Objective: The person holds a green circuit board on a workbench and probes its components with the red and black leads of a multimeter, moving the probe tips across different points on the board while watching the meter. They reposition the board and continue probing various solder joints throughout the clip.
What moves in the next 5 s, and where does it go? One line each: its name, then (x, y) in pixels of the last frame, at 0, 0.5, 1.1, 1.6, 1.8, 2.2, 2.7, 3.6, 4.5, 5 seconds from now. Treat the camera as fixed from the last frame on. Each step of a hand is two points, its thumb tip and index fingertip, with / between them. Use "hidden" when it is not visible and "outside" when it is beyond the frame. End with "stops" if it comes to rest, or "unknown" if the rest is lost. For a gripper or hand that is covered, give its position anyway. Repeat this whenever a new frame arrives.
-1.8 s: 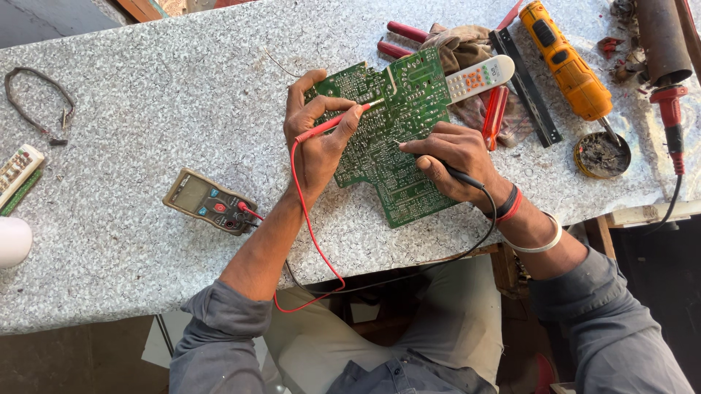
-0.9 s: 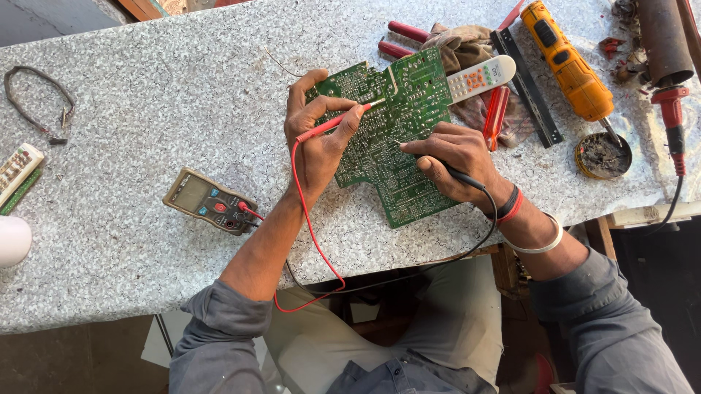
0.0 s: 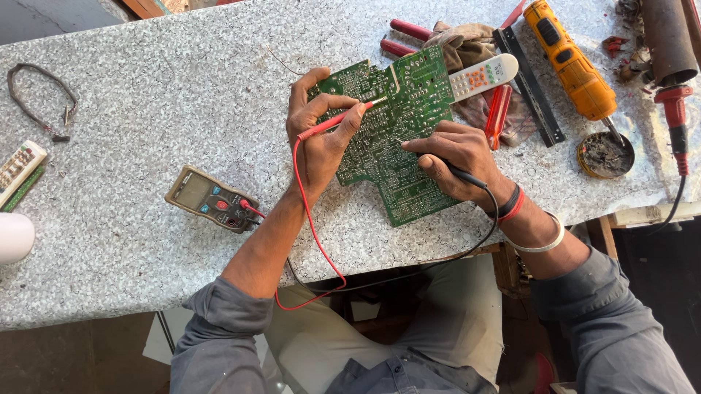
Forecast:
red multimeter probe: (335, 120) (336, 119) (335, 120) (332, 122) (333, 122) (333, 122) (333, 121) (339, 118) (354, 110) (338, 119)
left hand: (363, 112)/(356, 105) (366, 113)/(357, 104) (364, 112)/(356, 105) (359, 113)/(352, 106) (359, 112)/(352, 105) (360, 113)/(353, 106) (361, 112)/(354, 105) (365, 109)/(359, 102) (380, 104)/(372, 98) (363, 109)/(359, 102)
right hand: (420, 161)/(408, 147) (418, 159)/(408, 146) (419, 159)/(409, 147) (413, 163)/(405, 150) (412, 163)/(404, 149) (412, 163)/(405, 148) (413, 162)/(406, 150) (419, 156)/(411, 144) (428, 149)/(419, 136) (418, 158)/(409, 145)

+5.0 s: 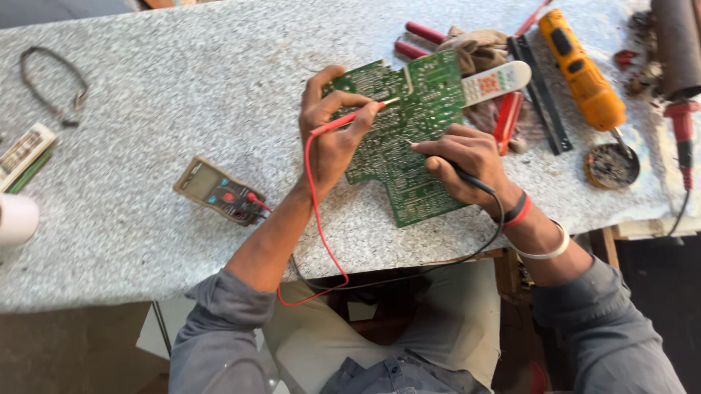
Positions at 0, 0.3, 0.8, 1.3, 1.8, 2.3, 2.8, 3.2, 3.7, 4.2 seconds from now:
red multimeter probe: (347, 118) (345, 119) (355, 115) (360, 112) (358, 113) (359, 113) (357, 113) (356, 114) (354, 115) (349, 118)
black multimeter probe: (457, 171) (454, 170) (464, 170) (467, 167) (472, 169) (472, 167) (468, 168) (465, 168) (463, 170) (457, 170)
left hand: (373, 110)/(369, 102) (373, 112)/(366, 105) (380, 106)/(374, 99) (388, 107)/(381, 97) (388, 106)/(377, 104) (390, 105)/(378, 104) (385, 107)/(377, 99) (383, 107)/(376, 101) (383, 107)/(375, 102) (375, 109)/(369, 102)
right hand: (426, 161)/(417, 148) (423, 162)/(416, 148) (430, 157)/(424, 146) (434, 155)/(427, 140) (436, 155)/(430, 143) (440, 144)/(430, 144) (436, 146)/(427, 144) (431, 149)/(424, 143) (428, 152)/(424, 145) (424, 156)/(419, 147)

